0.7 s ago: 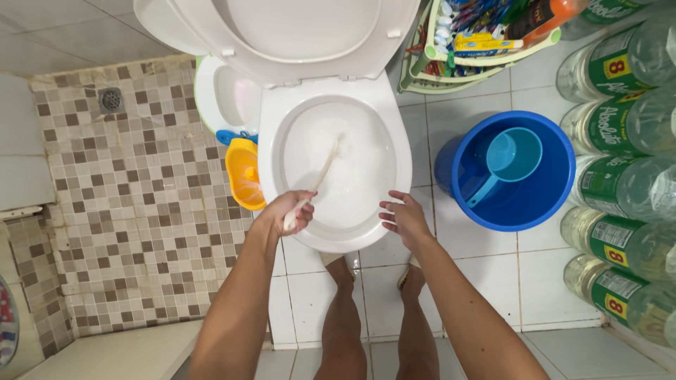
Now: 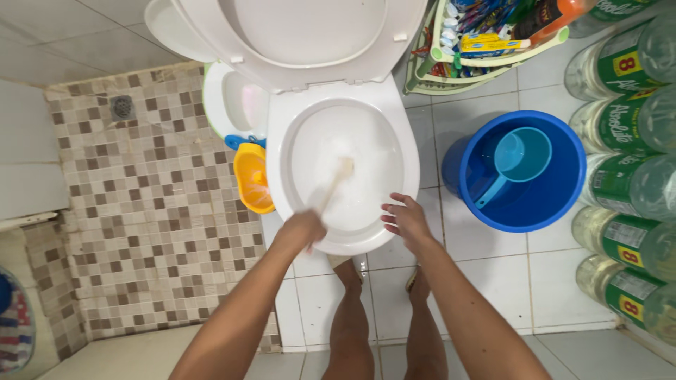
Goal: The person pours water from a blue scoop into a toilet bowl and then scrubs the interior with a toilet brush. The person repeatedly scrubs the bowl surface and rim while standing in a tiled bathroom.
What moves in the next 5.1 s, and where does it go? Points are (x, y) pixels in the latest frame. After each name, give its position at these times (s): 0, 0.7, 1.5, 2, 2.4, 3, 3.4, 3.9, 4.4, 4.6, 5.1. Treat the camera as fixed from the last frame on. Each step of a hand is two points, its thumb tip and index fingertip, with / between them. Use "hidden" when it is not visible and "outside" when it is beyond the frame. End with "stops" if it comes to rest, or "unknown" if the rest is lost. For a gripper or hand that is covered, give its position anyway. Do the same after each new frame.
cream toilet brush: (328, 201) (345, 171) (342, 191) (337, 204) (350, 189) (350, 213) (357, 207) (357, 209) (349, 184) (348, 172) (351, 197)
left hand: (315, 232)/(316, 230) (354, 194)/(354, 197) (345, 207)/(342, 205) (358, 226)/(347, 219) (354, 213)/(349, 216) (374, 228)/(352, 223) (374, 225)/(365, 222) (370, 224)/(370, 226) (357, 200)/(360, 212) (357, 187)/(360, 197) (361, 206)/(362, 217)
right hand: (389, 207)/(391, 195) (382, 204)/(382, 194) (371, 221)/(366, 217) (359, 223)/(347, 231) (359, 206)/(350, 208) (357, 239)/(355, 248) (361, 229)/(358, 242) (366, 226)/(364, 242) (361, 208)/(354, 216) (353, 196)/(349, 204) (353, 217)/(349, 224)

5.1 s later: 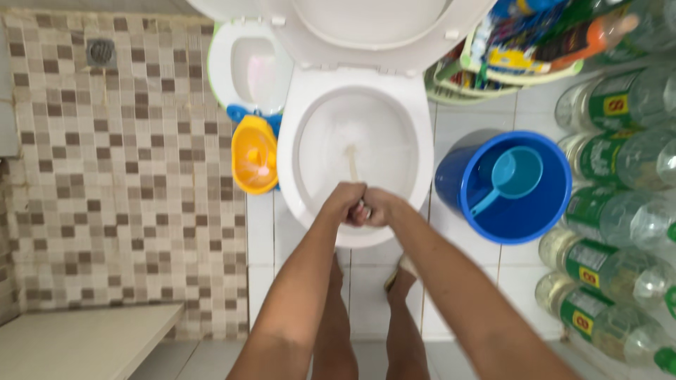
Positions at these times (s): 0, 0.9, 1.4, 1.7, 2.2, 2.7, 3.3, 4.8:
cream toilet brush: (356, 177) (357, 174) (357, 179) (353, 179) (355, 178) (359, 170) (359, 168) (287, 166)
left hand: (367, 188)/(365, 199) (369, 185)/(366, 196) (368, 192)/(367, 203) (361, 190)/(361, 204) (364, 192)/(364, 206) (366, 176)/(366, 190) (366, 179)/(366, 195) (271, 199)/(269, 190)
right hand: (355, 198)/(351, 205) (360, 192)/(360, 205) (363, 199)/(360, 213) (358, 196)/(357, 212) (360, 200)/(355, 215) (361, 187)/(356, 199) (360, 194)/(356, 199) (393, 188)/(393, 174)

